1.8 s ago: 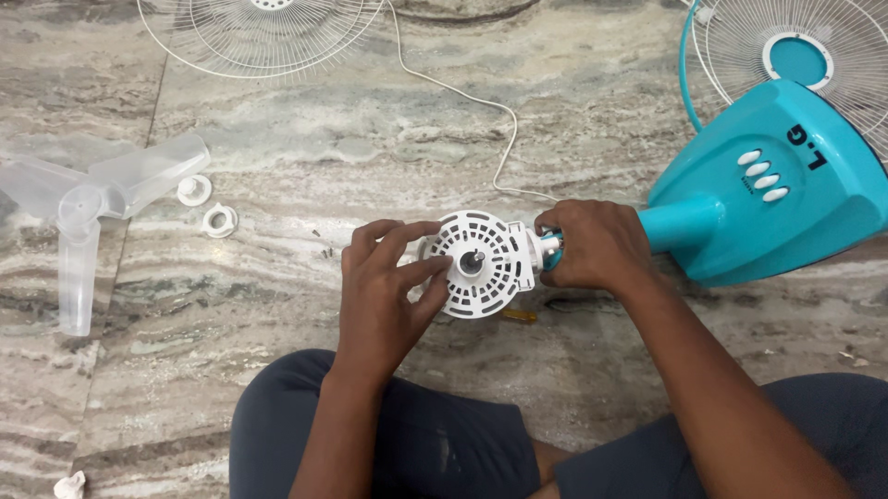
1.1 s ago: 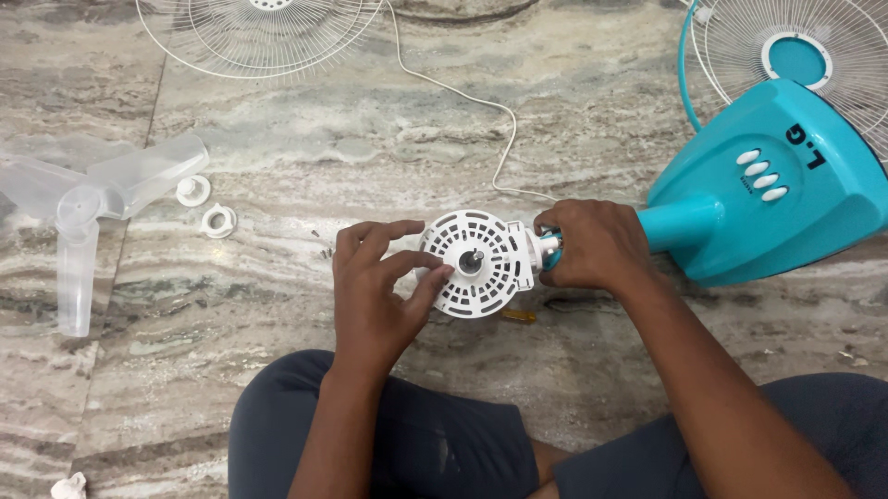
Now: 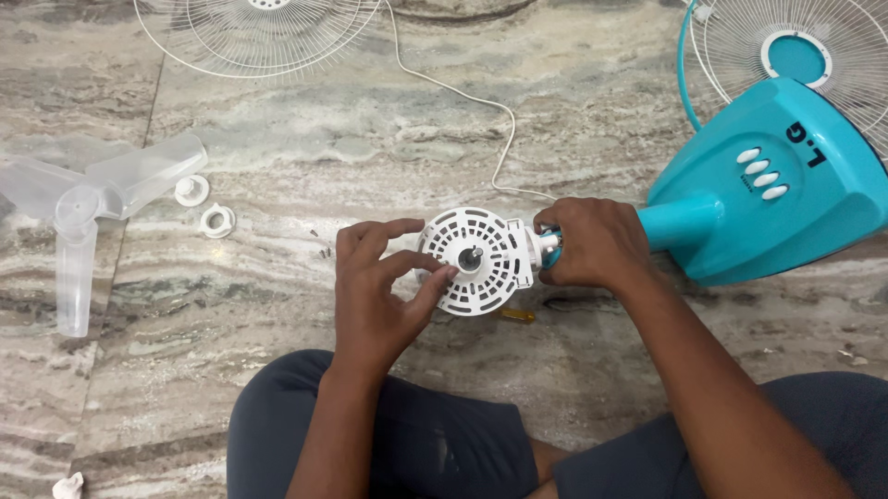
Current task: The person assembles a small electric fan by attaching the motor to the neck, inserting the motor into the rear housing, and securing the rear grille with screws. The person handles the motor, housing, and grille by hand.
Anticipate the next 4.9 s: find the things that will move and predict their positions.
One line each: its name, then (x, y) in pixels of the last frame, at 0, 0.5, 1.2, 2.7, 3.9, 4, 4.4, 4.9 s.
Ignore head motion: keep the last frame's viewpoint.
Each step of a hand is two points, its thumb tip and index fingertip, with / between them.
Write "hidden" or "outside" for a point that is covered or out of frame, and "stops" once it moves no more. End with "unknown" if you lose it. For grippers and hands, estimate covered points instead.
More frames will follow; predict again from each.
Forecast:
left hand: (447, 274)/(435, 267) (434, 277)/(440, 261) (436, 278)/(445, 261) (438, 263)/(436, 248) (434, 257)/(430, 247) (437, 263)/(435, 253) (436, 276)/(439, 265) (438, 273)/(439, 264)

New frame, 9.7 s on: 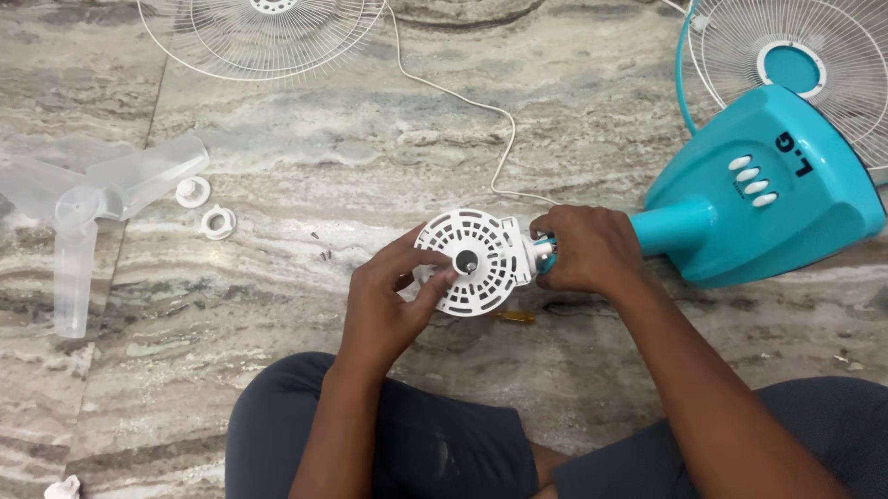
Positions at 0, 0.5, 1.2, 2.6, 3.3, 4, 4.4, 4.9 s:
teal fan base with neck and motor: (724, 205) (723, 198) (710, 185) stops
left hand: (453, 274)/(448, 258) (452, 272)/(450, 260) (464, 275)/(454, 255) (461, 275)/(453, 268) (448, 261)/(431, 251) (471, 294)/(461, 281) (471, 295)/(462, 283) (471, 308)/(464, 294)
right hand: (546, 279)/(536, 239) (547, 283)/(526, 210) (490, 253)/(483, 237) (484, 255)/(486, 240) stops

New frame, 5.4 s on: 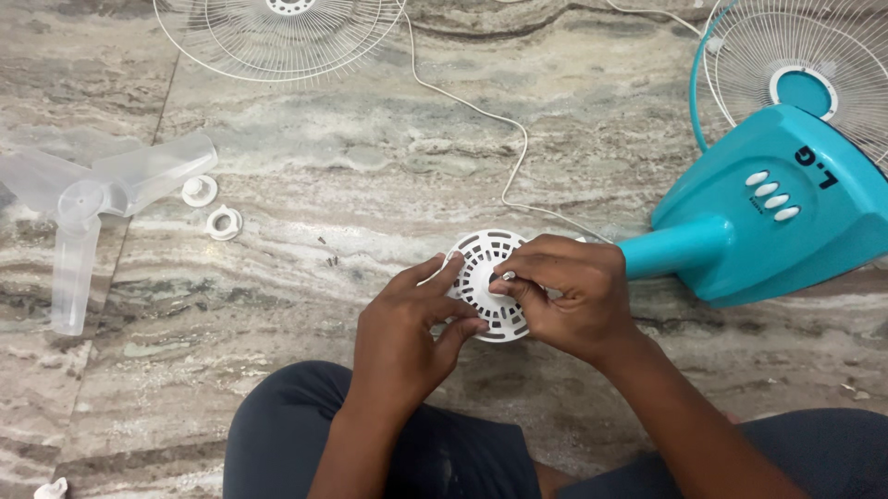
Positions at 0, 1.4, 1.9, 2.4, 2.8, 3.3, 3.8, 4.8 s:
left hand: (480, 327)/(471, 314) (470, 282)/(462, 272) (474, 291)/(468, 278) (472, 292)/(461, 286) (465, 295)/(465, 283) (470, 293)/(462, 283) (470, 302)/(464, 280) (462, 290)/(462, 276)

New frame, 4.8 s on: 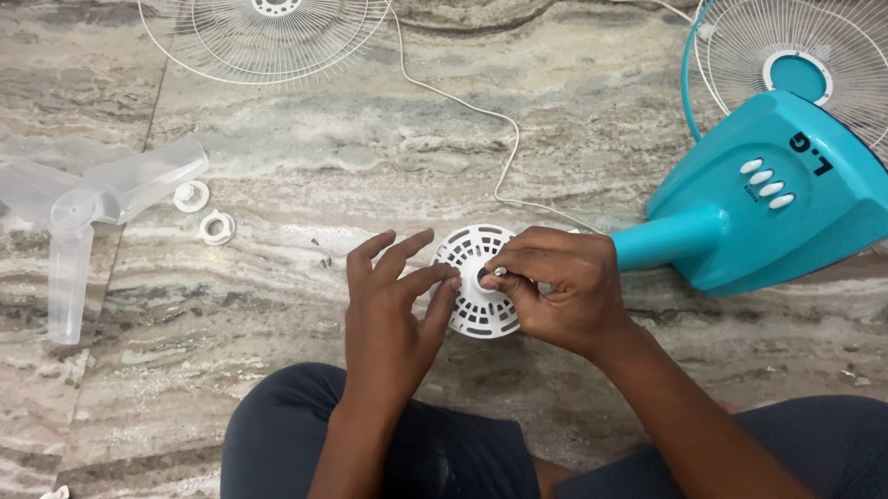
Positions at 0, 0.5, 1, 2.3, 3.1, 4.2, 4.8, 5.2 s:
teal fan base with neck and motor: (737, 208) (736, 208) (735, 208) (739, 208) (746, 227) (727, 230) (706, 218) (686, 196)
left hand: (452, 289)/(452, 275) (457, 291)/(456, 280) (456, 290)/(456, 278) (479, 285)/(481, 285) (494, 304)/(496, 299) (464, 284)/(461, 242) (488, 274)/(498, 275) (491, 269)/(502, 268)
right hand: (488, 276)/(490, 266) (492, 277)/(489, 268) (488, 275)/(490, 267) (491, 275)/(477, 260) (527, 310)/(531, 284) (524, 310)/(522, 298) (510, 376)/(492, 368) (514, 352)/(503, 346)

